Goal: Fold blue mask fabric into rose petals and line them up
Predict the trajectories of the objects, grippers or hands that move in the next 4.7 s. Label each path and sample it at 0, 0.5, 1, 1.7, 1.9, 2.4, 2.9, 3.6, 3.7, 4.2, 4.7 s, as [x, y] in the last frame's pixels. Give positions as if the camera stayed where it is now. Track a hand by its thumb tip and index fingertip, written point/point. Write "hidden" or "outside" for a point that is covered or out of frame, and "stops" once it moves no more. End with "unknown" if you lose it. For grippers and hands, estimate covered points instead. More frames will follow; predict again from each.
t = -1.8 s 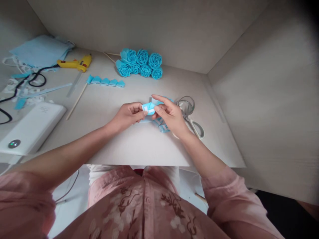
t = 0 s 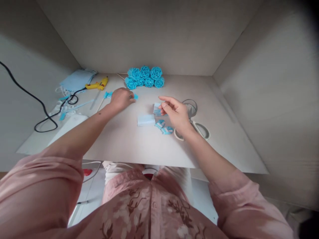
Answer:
folded blue fabric petal: [135, 97] [135, 98] [132, 97] [123, 95] stops
blue and white mask fabric piece: [146, 120] [146, 120] [146, 120] [143, 116] [149, 107] [157, 101] [153, 108] [159, 105] stops
blue and white mask fabric piece: hidden hidden hidden hidden [143, 120] [147, 111] [146, 113] [138, 98] [138, 97] [130, 92] [143, 101]
pale blue mask fabric piece: hidden hidden hidden hidden hidden [152, 124] [152, 124] [152, 124] [150, 123] [143, 124] [144, 126]
left hand: [134, 100]/[133, 100] [137, 100]/[139, 97] [140, 96]/[142, 92] [139, 97]/[143, 99] [141, 101]/[143, 105] [145, 114]/[141, 120] [140, 96]/[152, 112] [138, 101]/[140, 98] [137, 100]/[139, 98] [131, 97]/[133, 92] [143, 102]/[144, 100]
right hand: [161, 102]/[158, 98] [163, 102]/[159, 98] [150, 122]/[150, 122] [153, 119]/[152, 120] [158, 109]/[157, 110] [166, 102]/[167, 104] [159, 110]/[158, 111] [155, 119]/[154, 112] [153, 122]/[151, 114] [146, 123]/[143, 109] [157, 111]/[155, 100]

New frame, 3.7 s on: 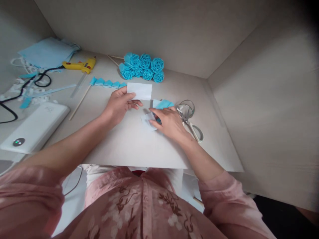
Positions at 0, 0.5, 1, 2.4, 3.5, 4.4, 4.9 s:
blue and white mask fabric piece: [140, 92] [129, 84] [146, 97] [152, 103] [154, 106] [171, 93] [172, 93]
pale blue mask fabric piece: [150, 121] [142, 123] [141, 124] [141, 124] [141, 124] [139, 113] [132, 115]
left hand: [138, 95]/[139, 91] [130, 89]/[131, 84] [145, 98]/[146, 95] [151, 109]/[152, 98] [150, 106]/[150, 94] [141, 114]/[145, 109] [117, 89]/[122, 84]
right hand: [151, 120]/[149, 111] [146, 122]/[142, 105] [158, 110]/[158, 97] [159, 108]/[161, 97] [156, 110]/[159, 94] [171, 100]/[175, 87] [173, 99]/[177, 88]

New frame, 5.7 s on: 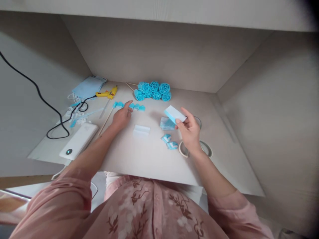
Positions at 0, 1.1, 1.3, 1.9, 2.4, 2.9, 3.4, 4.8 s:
blue and white mask fabric piece: [167, 122] [167, 122] [167, 122] [174, 121] [171, 108] [149, 132] [149, 139] [149, 139]
blue and white mask fabric piece: [175, 115] [175, 115] [185, 110] [192, 107] [191, 108] [184, 111] [166, 121] [163, 121]
left hand: [129, 113]/[132, 101] [147, 126]/[155, 118] [151, 127]/[157, 125] [172, 127]/[174, 128] [166, 105]/[166, 107] [149, 120]/[148, 122] [168, 125]/[167, 127] [162, 124]/[159, 129]
right hand: [177, 120]/[180, 109] [177, 118]/[180, 108] [187, 113]/[192, 104] [197, 111]/[200, 100] [195, 110]/[198, 102] [186, 114]/[189, 105] [169, 126]/[169, 115] [163, 130]/[166, 115]

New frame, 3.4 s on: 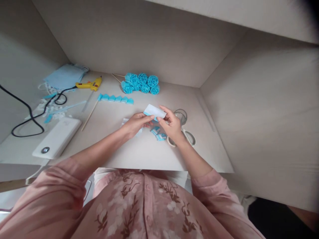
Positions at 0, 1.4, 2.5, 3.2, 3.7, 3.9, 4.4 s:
left hand: [156, 117]/[155, 119] [150, 115]/[148, 122] [148, 114]/[146, 121] [147, 114]/[146, 120] [149, 117]/[146, 124] [149, 116]/[146, 125] [150, 118]/[149, 125]
right hand: [157, 118]/[158, 107] [152, 122]/[155, 107] [151, 123]/[152, 108] [160, 118]/[159, 104] [152, 124]/[149, 125] [152, 122]/[150, 123] [155, 119]/[155, 119]

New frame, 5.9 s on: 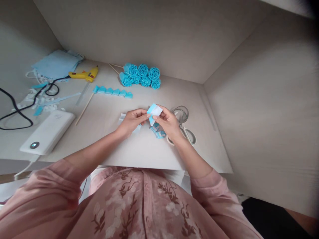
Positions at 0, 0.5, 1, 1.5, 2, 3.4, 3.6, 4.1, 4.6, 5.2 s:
blue and white mask fabric piece: [155, 112] [154, 120] [151, 122] [150, 122] [149, 121] [149, 120] [150, 119] [153, 116] [152, 114] [152, 118]
right hand: [152, 116]/[153, 106] [154, 115]/[154, 114] [157, 118]/[152, 117] [156, 119]/[151, 119] [153, 115]/[152, 119] [152, 117]/[152, 120] [151, 119]/[152, 121] [154, 116]/[157, 119] [154, 115]/[153, 118] [152, 117]/[154, 119]

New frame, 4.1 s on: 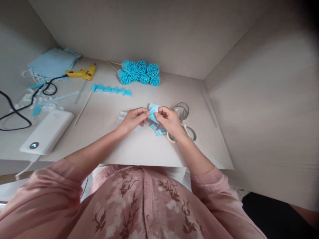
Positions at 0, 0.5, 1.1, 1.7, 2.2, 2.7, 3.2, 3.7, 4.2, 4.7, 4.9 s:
left hand: [152, 114]/[149, 118] [153, 113]/[148, 119] [152, 115]/[148, 120] [152, 113]/[149, 118] [151, 112]/[147, 117] [152, 113]/[147, 119] [153, 115]/[147, 120] [154, 115]/[148, 120] [154, 115]/[149, 120] [156, 121]/[149, 124] [155, 120]/[149, 124]
right hand: [154, 113]/[157, 117] [153, 113]/[152, 115] [152, 115]/[154, 116] [155, 110]/[156, 114] [158, 112]/[154, 105] [152, 116]/[151, 117] [151, 116]/[152, 107] [151, 117]/[150, 106] [153, 116]/[151, 109] [152, 115]/[153, 116] [153, 114]/[153, 116]

